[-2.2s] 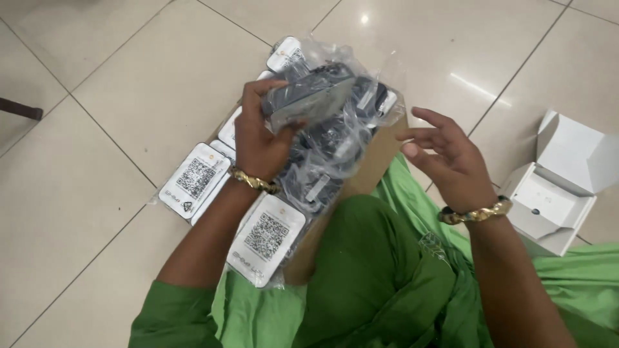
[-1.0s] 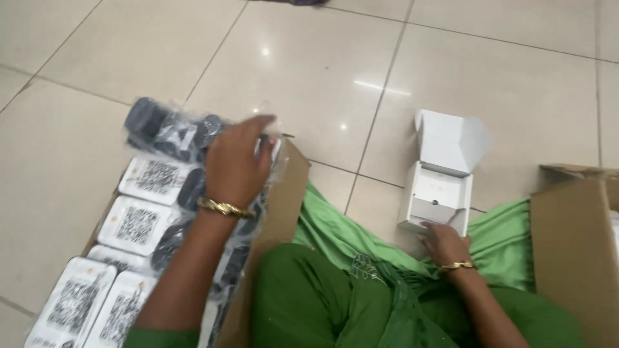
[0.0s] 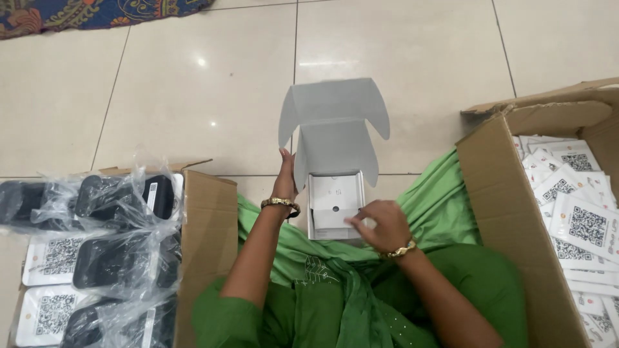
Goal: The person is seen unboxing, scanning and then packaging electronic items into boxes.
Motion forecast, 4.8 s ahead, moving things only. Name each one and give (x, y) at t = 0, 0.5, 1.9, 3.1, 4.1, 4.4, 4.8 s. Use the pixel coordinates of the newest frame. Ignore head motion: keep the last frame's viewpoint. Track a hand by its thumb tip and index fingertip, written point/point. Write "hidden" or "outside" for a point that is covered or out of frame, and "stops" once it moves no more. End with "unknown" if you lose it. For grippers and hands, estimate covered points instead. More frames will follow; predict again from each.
white product box: (336, 193) (333, 211) (326, 216) (330, 194) (496, 193) outside outside
left hand: (285, 149)/(303, 148) (301, 174)/(318, 168) (305, 227)/(314, 181) (326, 232)/(310, 176) (417, 229)/(408, 180) outside outside/(559, 345)
right hand: (353, 221)/(360, 222) (367, 191)/(371, 166) (358, 225)/(366, 203) (355, 231)/(355, 182) (490, 226)/(486, 210) outside outside

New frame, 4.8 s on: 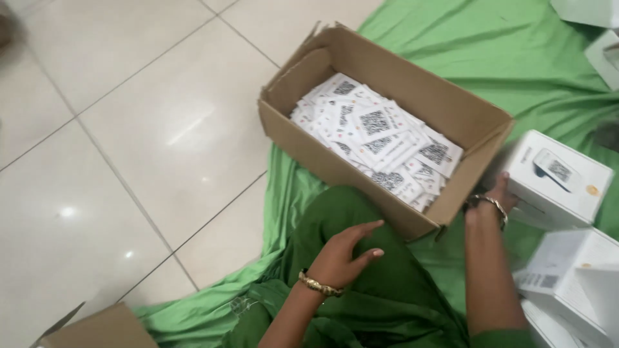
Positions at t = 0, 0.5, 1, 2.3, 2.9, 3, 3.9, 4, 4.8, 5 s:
white product box: (556, 182) hidden hidden (472, 176) (472, 176) (472, 176) hidden hidden hidden hidden
white product box: hidden hidden hidden hidden hidden hidden (233, 170) (234, 179) (203, 210) (204, 212)
left hand: (379, 254)/(378, 220) (210, 256)/(201, 245) (231, 252)/(221, 242) (227, 259)/(225, 246) (332, 201)/(330, 177) (354, 202)/(349, 173) (219, 259)/(210, 250) (217, 255)/(205, 247) (216, 235)/(193, 239) (214, 233)/(192, 242)
right hand: (505, 175)/(518, 187) (294, 187)/(286, 180) (254, 226)/(247, 217) (357, 167)/(347, 130) (347, 164)/(336, 142) (348, 167)/(332, 149) (243, 184)/(245, 139) (236, 198)/(237, 157) (226, 219)/(245, 206) (226, 217)/(246, 206)

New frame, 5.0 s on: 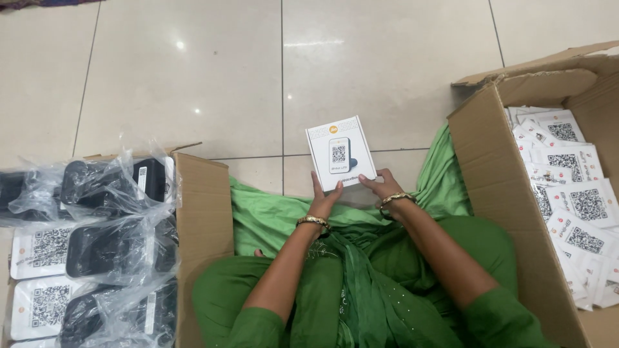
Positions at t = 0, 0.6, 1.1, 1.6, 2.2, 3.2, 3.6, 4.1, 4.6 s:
white product box: (340, 157) (338, 154) (337, 155) (334, 154) (336, 147) (350, 162) (336, 142) (344, 147) (354, 134)
QR code card: hidden hidden hidden hidden hidden hidden (346, 164) (346, 164) (400, 159)
left hand: (343, 183)/(309, 173) (349, 187)/(307, 180) (346, 189)/(318, 186) (345, 189)/(310, 185) (327, 173)/(316, 173) (327, 182)/(312, 168) (337, 191)/(315, 163) (332, 198)/(321, 168) (378, 177)/(366, 149)
right hand: (359, 175)/(373, 176) (362, 175)/(375, 173) (368, 174)/(372, 180) (373, 167)/(370, 178) (381, 158)/(373, 167) (386, 169)/(431, 137) (342, 126)/(344, 89) (336, 141)/(359, 107) (409, 158)/(435, 137)

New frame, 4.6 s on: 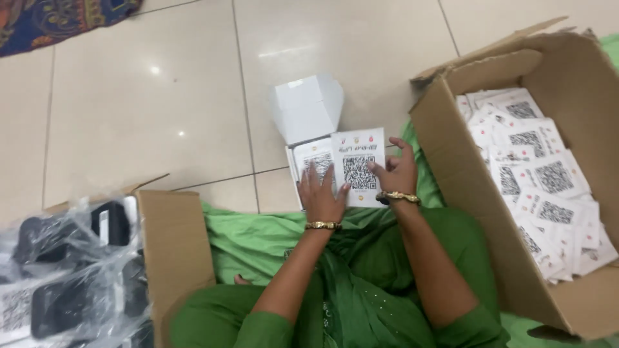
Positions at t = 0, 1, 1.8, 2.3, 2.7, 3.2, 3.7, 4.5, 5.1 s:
white product box: (311, 150) (313, 167) (310, 167) (212, 250) (212, 250) (212, 250) (212, 250) (299, 182) (296, 188)
QR code card: (359, 168) (478, 162) hidden hidden hidden hidden hidden hidden hidden
plastic-wrapped QR speaker: (314, 162) (314, 162) (314, 187) (207, 226) outside (26, 300) outside outside outside
left hand: (346, 186)/(330, 160) (448, 190)/(447, 167) (309, 222)/(290, 186) (234, 232)/(181, 186) outside (53, 321)/(55, 299) (48, 341)/(46, 319) (264, 134)/(257, 146) (287, 193)/(267, 154)
right hand: (372, 163)/(394, 139) (470, 170)/(499, 150) (312, 166)/(340, 146) (238, 181)/(246, 145) (53, 328)/(12, 290) (105, 325)/(75, 311) (151, 304)/(128, 300) (339, 200)/(340, 178) (337, 167)/(366, 153)

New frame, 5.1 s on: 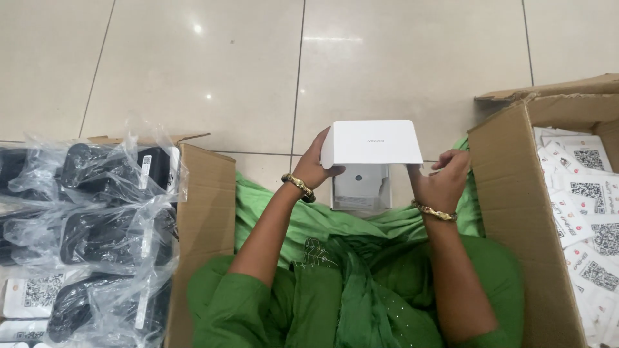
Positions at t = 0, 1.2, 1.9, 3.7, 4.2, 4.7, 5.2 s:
white product box: hidden hidden hidden (422, 184) (379, 176) (371, 172) (384, 172)
left hand: (343, 171)/(333, 127) (335, 179)/(325, 161) (344, 202)/(336, 184) (395, 227)/(411, 199) (354, 185)/(331, 158) (354, 188)/(331, 185) (369, 197)/(351, 190)
right hand: (404, 158)/(438, 150) (380, 191)/(406, 173) (378, 207)/(393, 177) unknown

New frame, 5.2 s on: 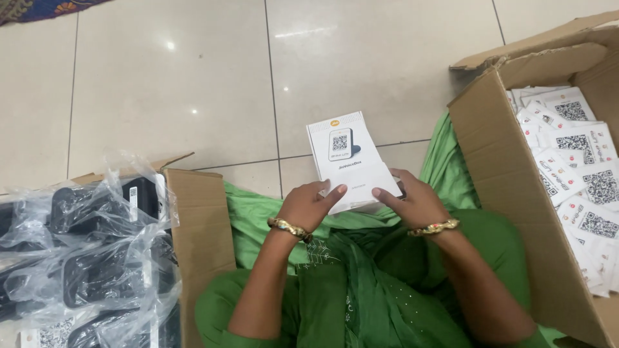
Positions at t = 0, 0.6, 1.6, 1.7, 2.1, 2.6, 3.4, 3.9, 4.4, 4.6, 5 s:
white product box: (348, 162) (331, 146) (351, 144) (351, 144) (351, 144) (325, 150) (329, 142) (296, 209) stops
QR code card: hidden (310, 105) (402, 133) (487, 108) (545, 148) hidden hidden hidden hidden hidden hidden
plastic-wrapped QR speaker: hidden (342, 164) (342, 164) (342, 164) (342, 164) (338, 170) (358, 165) (136, 327) (54, 319) (55, 314) outside
left hand: (344, 188)/(328, 185) (331, 170)/(306, 137) (413, 180)/(422, 167) (467, 178)/(485, 163) (413, 201)/(428, 178) (341, 203)/(306, 174) (356, 202)/(304, 162) (168, 334)/(127, 301) (86, 322)/(86, 306) (88, 319)/(89, 302) (95, 330)/(97, 313)
right hand: (376, 190)/(388, 172) (361, 168)/(367, 140) (436, 157)/(451, 129) (512, 151)/(541, 124) (537, 158)/(566, 137) (328, 156)/(344, 132) (363, 129)/(368, 130) (197, 270)/(186, 241) (130, 299)/(91, 297) (142, 303)/(117, 294) (314, 185)/(313, 172)

